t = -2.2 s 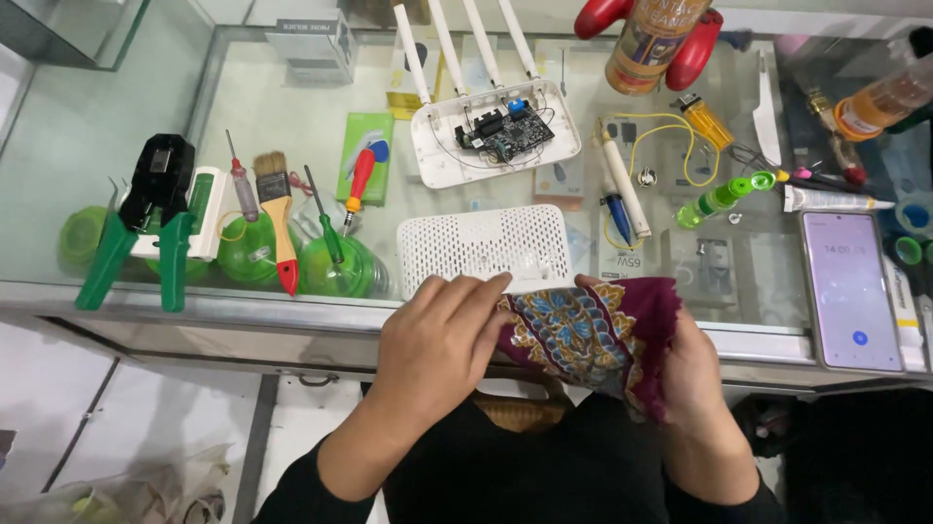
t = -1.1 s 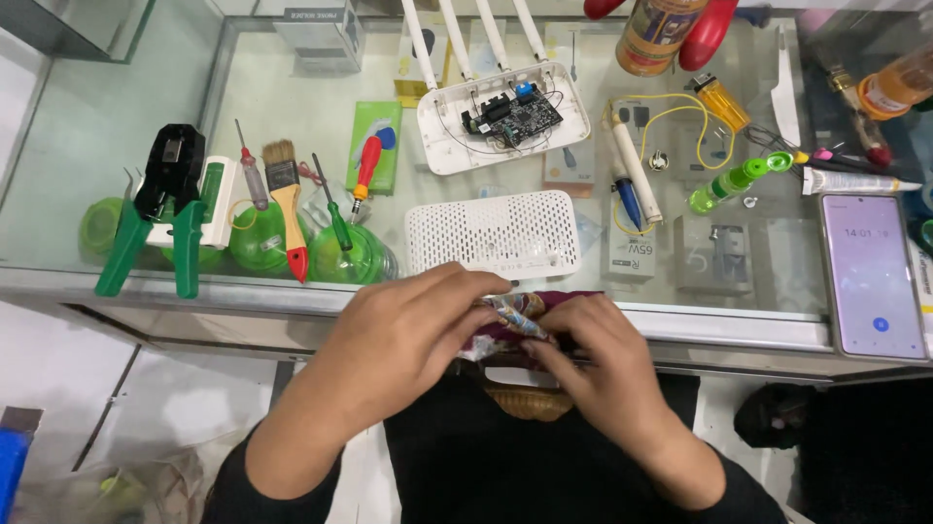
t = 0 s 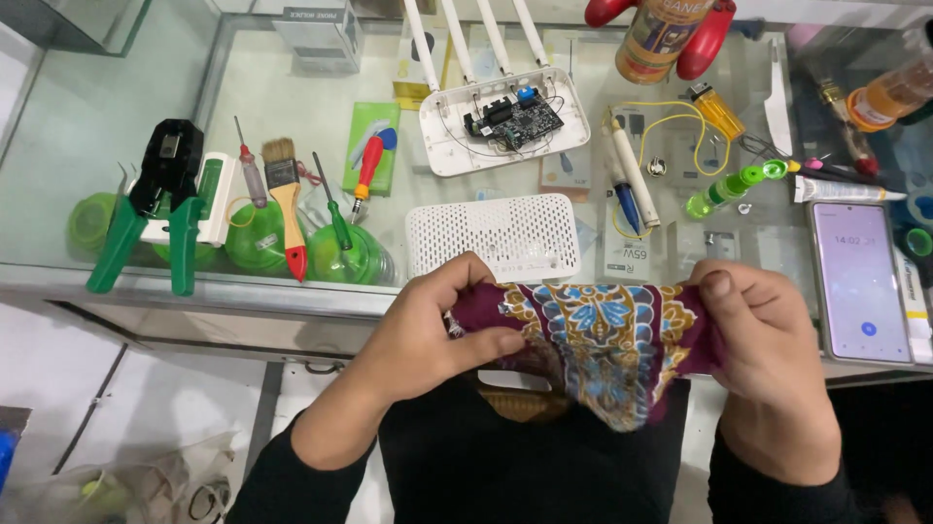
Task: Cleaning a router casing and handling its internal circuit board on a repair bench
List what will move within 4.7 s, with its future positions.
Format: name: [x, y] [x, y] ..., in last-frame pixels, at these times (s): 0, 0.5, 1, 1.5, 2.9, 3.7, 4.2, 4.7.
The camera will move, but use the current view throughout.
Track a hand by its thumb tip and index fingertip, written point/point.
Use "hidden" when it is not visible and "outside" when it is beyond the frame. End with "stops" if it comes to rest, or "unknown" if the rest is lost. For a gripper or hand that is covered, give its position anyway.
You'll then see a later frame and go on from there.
maroon patterned cloth: [590, 338] [585, 334] [577, 312] [552, 288] [634, 322] [600, 399] [563, 400] [601, 259]
small green bottle: [727, 189] [727, 189] [727, 189] [727, 189] [727, 189] [727, 189] [722, 163] [652, 284]
left hand: [520, 337]/[490, 312] [480, 304]/[500, 305] [457, 255]/[465, 308] [555, 317]/[553, 274] [594, 339]/[605, 293] [605, 417]/[607, 355] [560, 383]/[572, 364] [589, 267]/[592, 240]
right hand: [716, 274]/[702, 323] [693, 313]/[693, 349] [667, 251]/[665, 297] [639, 340]/[553, 307] [657, 363]/[680, 293] [624, 380]/[602, 365] [707, 188]/[739, 165] [637, 306]/[669, 279]

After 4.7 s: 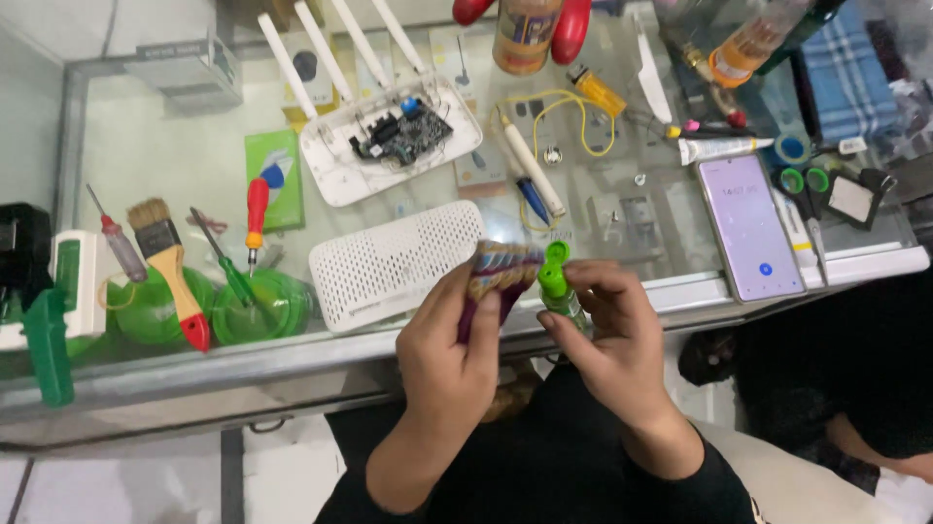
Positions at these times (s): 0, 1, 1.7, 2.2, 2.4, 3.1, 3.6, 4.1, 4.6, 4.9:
maroon patterned cloth: [500, 282] [624, 403] [628, 377] [631, 415] [631, 407] [552, 420] [496, 429] [472, 421] [339, 415] [321, 410]
small green bottle: [560, 291] [634, 324] [725, 378] [669, 356] [664, 349] [680, 192] [652, 119] [628, 136] [608, 151] [608, 151]
left hand: [488, 294]/[488, 264] [588, 361]/[612, 367] [599, 344]/[629, 345] [615, 366]/[633, 387] [611, 364]/[620, 397] [530, 390]/[555, 384] [472, 405]/[497, 395] [444, 397]/[465, 384] [302, 405]/[325, 386] [287, 404]/[298, 376]
right hand: [551, 315]/[573, 283] [689, 387]/[642, 370] [697, 402]/[709, 364] [676, 395]/[653, 376] [688, 364]/[634, 363] [667, 206]/[672, 182] [670, 112]/[700, 61] [639, 132]/[688, 69] [642, 120]/[695, 119] [452, 339]/[418, 262]

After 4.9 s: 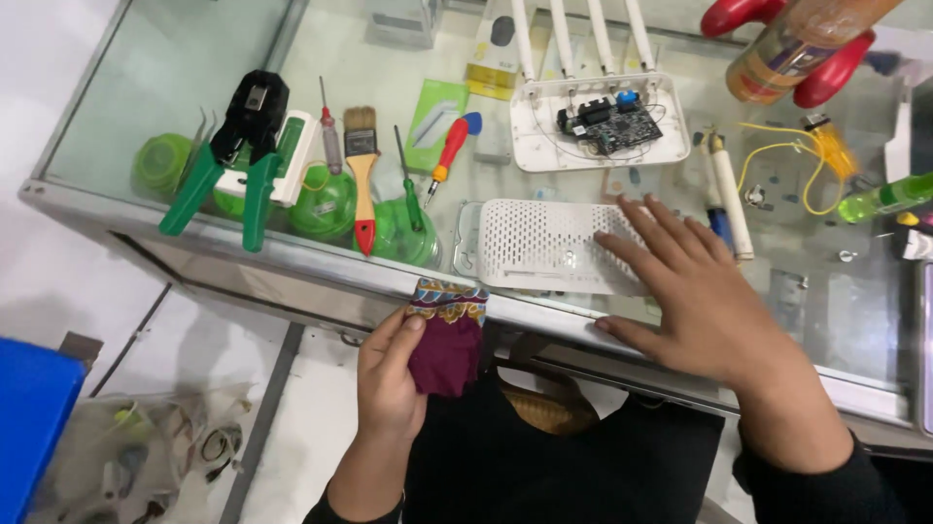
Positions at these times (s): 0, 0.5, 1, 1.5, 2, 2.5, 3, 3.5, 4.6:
maroon patterned cloth: [446, 338] [456, 252] [561, 277] [546, 262] [533, 242] [512, 210] [452, 272] [406, 305] [487, 285]
white perforated router cover: [569, 247] [555, 257] [559, 253] [556, 248] [557, 252] [565, 257] [565, 256] [589, 266] [577, 287]
left hand: [422, 320]/[435, 299] [447, 266]/[442, 235] [581, 321]/[600, 294] [555, 303]/[581, 278] [523, 301]/[566, 254] [510, 261]/[550, 227] [434, 252]/[431, 221] [378, 283]/[378, 254] [499, 345]/[516, 306]
right hand: [602, 325]/[598, 239] [558, 349]/[589, 250] [587, 317]/[598, 239] [564, 322]/[595, 239] [558, 325]/[625, 235] [561, 329]/[625, 236] [566, 341]/[616, 241] [545, 331]/[563, 238] [513, 342]/[528, 239]

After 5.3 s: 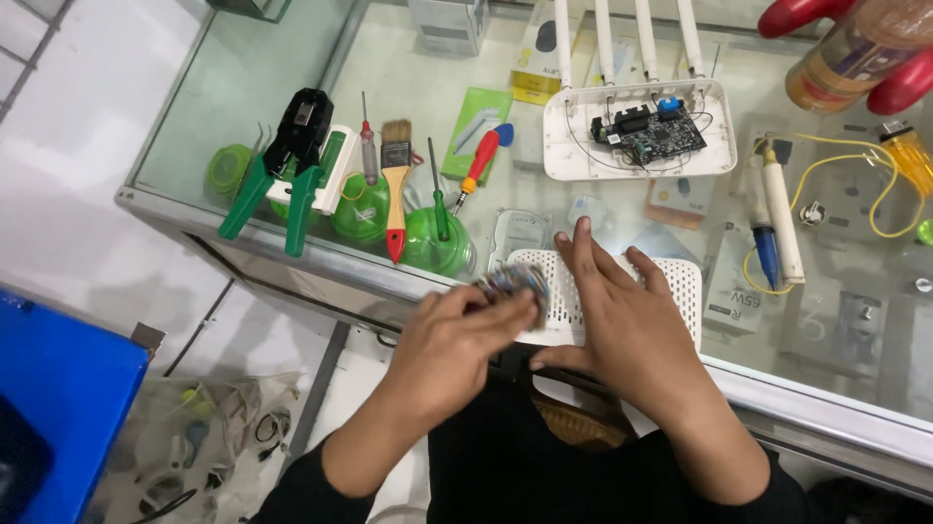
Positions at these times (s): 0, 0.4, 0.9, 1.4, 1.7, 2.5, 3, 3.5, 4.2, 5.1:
maroon patterned cloth: [513, 288] [507, 269] [515, 251] [494, 259] [537, 316] [594, 268] [585, 242] [576, 268] [534, 416] [637, 363]
white perforated router cover: [602, 300] [605, 303] [605, 301] [607, 290] [631, 279] [630, 282] [630, 283] [631, 286] [606, 289] [744, 345]
left hand: [488, 337]/[538, 310] [479, 325]/[528, 292] [488, 301]/[537, 265] [478, 302]/[515, 268] [522, 354]/[558, 334] [563, 315]/[616, 289] [579, 297]/[605, 251] [595, 324]/[602, 276] [489, 415]/[538, 399] [610, 411]/[616, 368]
right hand: [533, 373]/[580, 225] [531, 377]/[587, 221] [534, 375]/[590, 219] [608, 356]/[633, 257] [600, 331]/[636, 275] [637, 312]/[644, 252] [633, 312]/[641, 252] [640, 308]/[649, 249] [558, 308]/[616, 214] [834, 395]/[776, 325]

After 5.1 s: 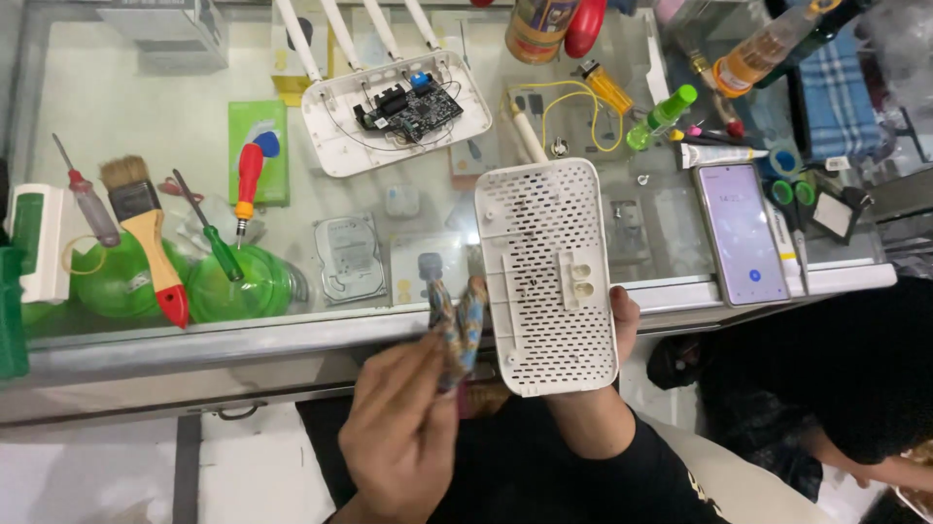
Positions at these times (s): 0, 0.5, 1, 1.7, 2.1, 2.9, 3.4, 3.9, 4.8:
maroon patterned cloth: [458, 332] [551, 348] [466, 362] [598, 365] [503, 382] [527, 401] [512, 266] [503, 274] [517, 369]
white perforated router cover: [547, 277] [551, 276] [574, 277] [597, 285] [642, 287] [605, 283] [568, 317] [559, 314] [546, 361]
left hand: [449, 388]/[442, 345] [563, 398]/[585, 360] [431, 341]/[442, 304] [625, 424]/[640, 390] [480, 367]/[511, 345] [515, 361]/[539, 322] [539, 311]/[553, 275] [524, 314]/[544, 281] [545, 347]/[553, 333]
right hand: [616, 290]/[562, 251] [623, 285]/[545, 241] [645, 276]/[584, 233] [663, 303]/[589, 252] [711, 291]/[647, 235] [687, 304]/[622, 238] [630, 347]/[572, 276] [622, 335]/[570, 272] [579, 340]/[526, 321]

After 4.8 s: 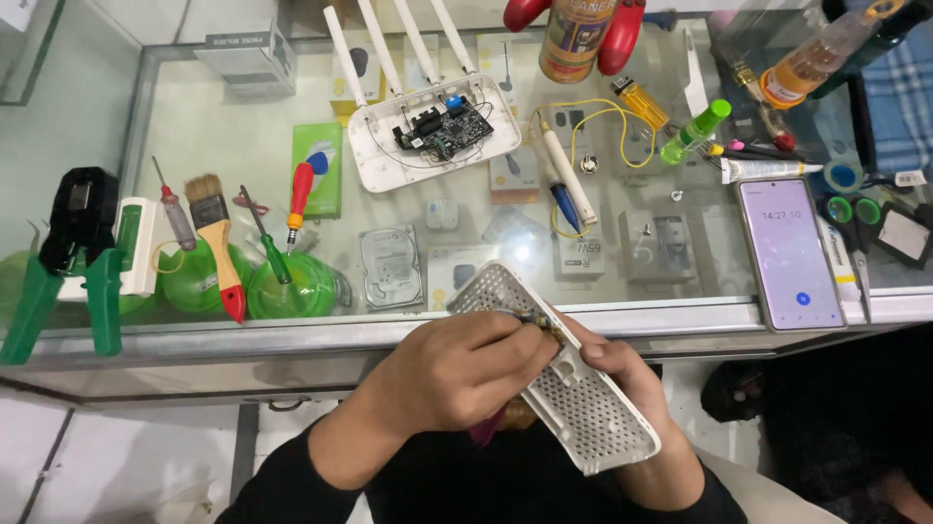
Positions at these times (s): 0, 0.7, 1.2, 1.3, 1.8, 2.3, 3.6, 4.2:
maroon patterned cloth: [510, 371] [489, 385] [569, 330] [563, 338] [475, 372] [436, 378] [340, 454] [376, 406]
white perforated router cover: [554, 370] [560, 329] [592, 317] [577, 324] [559, 354] [537, 391] [225, 104] [225, 104]
left hand: [537, 351]/[548, 340] [483, 337]/[495, 332] [603, 379]/[605, 358] [594, 392]/[602, 358] [438, 358]/[455, 335] [423, 379]/[434, 343] [307, 443]/[343, 459] [347, 401]/[370, 397]
right hand: [586, 351]/[536, 330] [607, 349]/[556, 299] [667, 322]/[538, 306] [644, 317]/[566, 276] [604, 374]/[532, 312] [547, 437]/[520, 337] [257, 99]/[235, 85] [510, 168]/[494, 126]

